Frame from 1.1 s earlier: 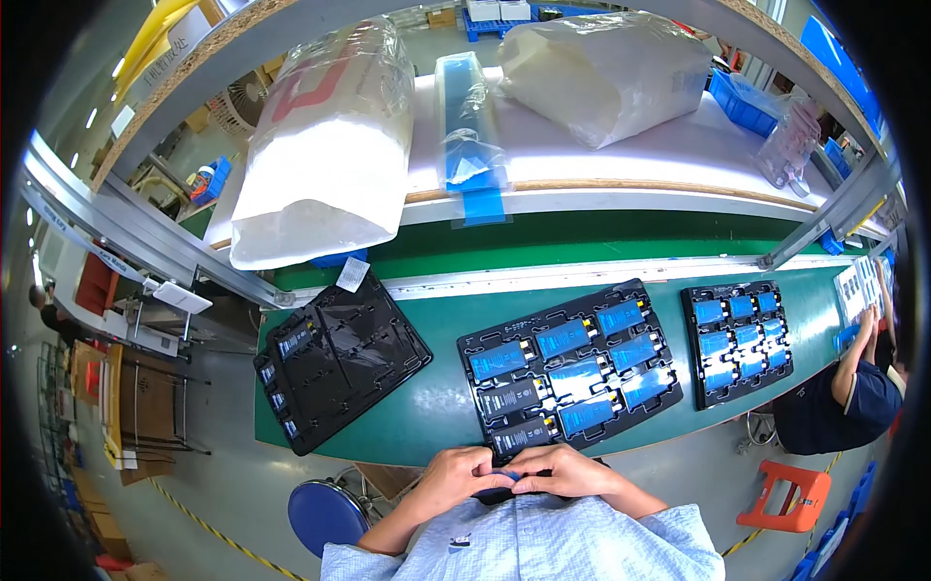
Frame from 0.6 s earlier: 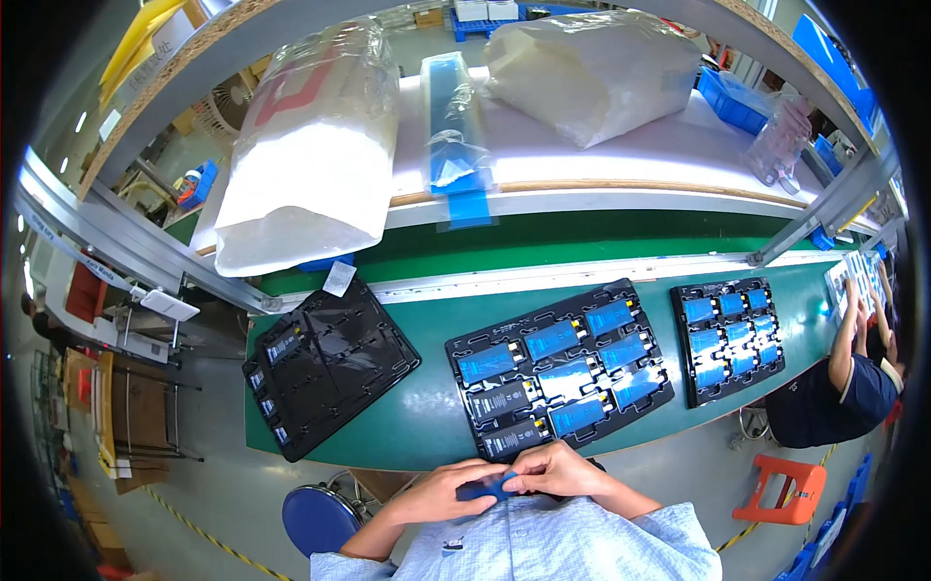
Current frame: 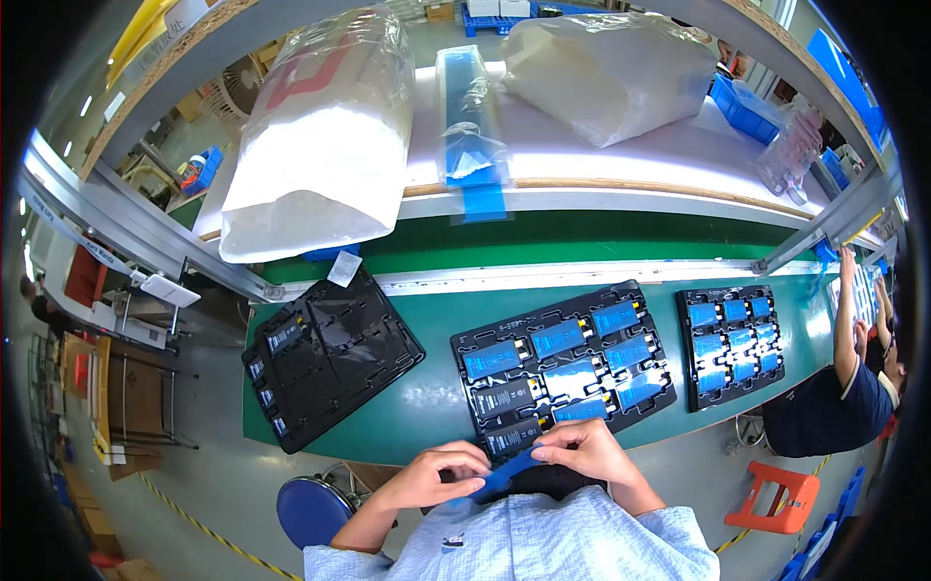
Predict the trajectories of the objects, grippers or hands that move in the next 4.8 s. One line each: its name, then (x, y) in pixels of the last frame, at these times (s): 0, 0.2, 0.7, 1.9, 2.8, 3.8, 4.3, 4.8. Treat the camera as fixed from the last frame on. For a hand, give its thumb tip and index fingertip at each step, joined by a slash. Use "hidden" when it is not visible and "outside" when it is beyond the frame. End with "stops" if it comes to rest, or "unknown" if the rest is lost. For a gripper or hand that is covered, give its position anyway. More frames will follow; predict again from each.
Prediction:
blue protective film: (509, 469) (530, 432) (503, 399) stops
blue protective film: (477, 488) (463, 474) (477, 461) (480, 457) (578, 417) (516, 438) stops
left hand: (484, 482)/(486, 474) (467, 468)/(455, 463) (478, 454)/(476, 448) (482, 449)/(475, 445) (437, 467)/(414, 479) (487, 473)/(484, 456) (477, 473)/(492, 451) (461, 483)/(466, 466)
right hand: (537, 454)/(536, 448) (559, 424)/(556, 425) (523, 394)/(527, 398) (517, 392)/(532, 388) (602, 421)/(599, 425) (537, 433)/(541, 435) (535, 434)/(540, 435) (581, 399)/(598, 399)

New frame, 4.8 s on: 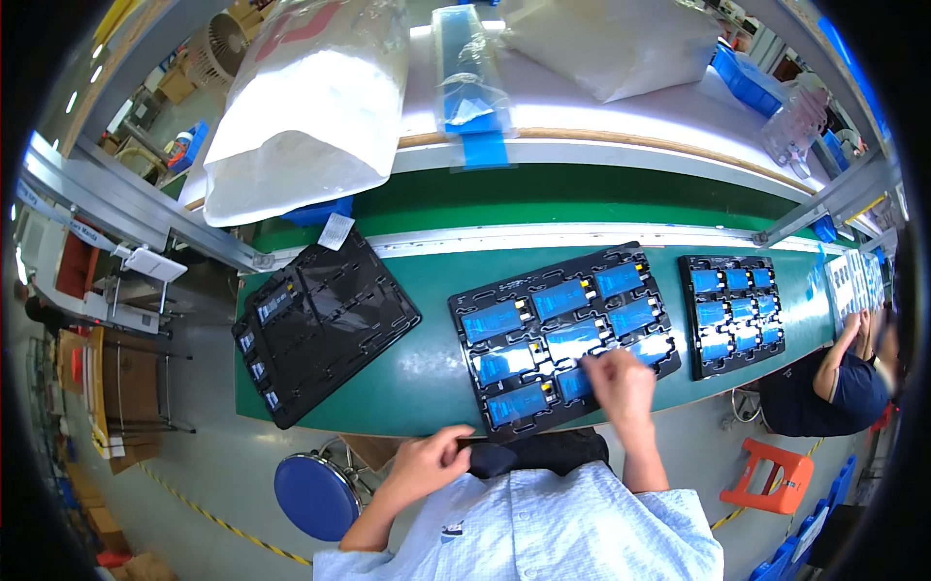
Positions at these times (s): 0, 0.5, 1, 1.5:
left hand: (461, 453)/(466, 435) (380, 436)/(382, 436) (371, 414)/(373, 415) (437, 455)/(443, 450)
right hand: (586, 365)/(603, 365) (673, 333)/(677, 333) (686, 328)/(681, 322) (669, 372)/(671, 348)

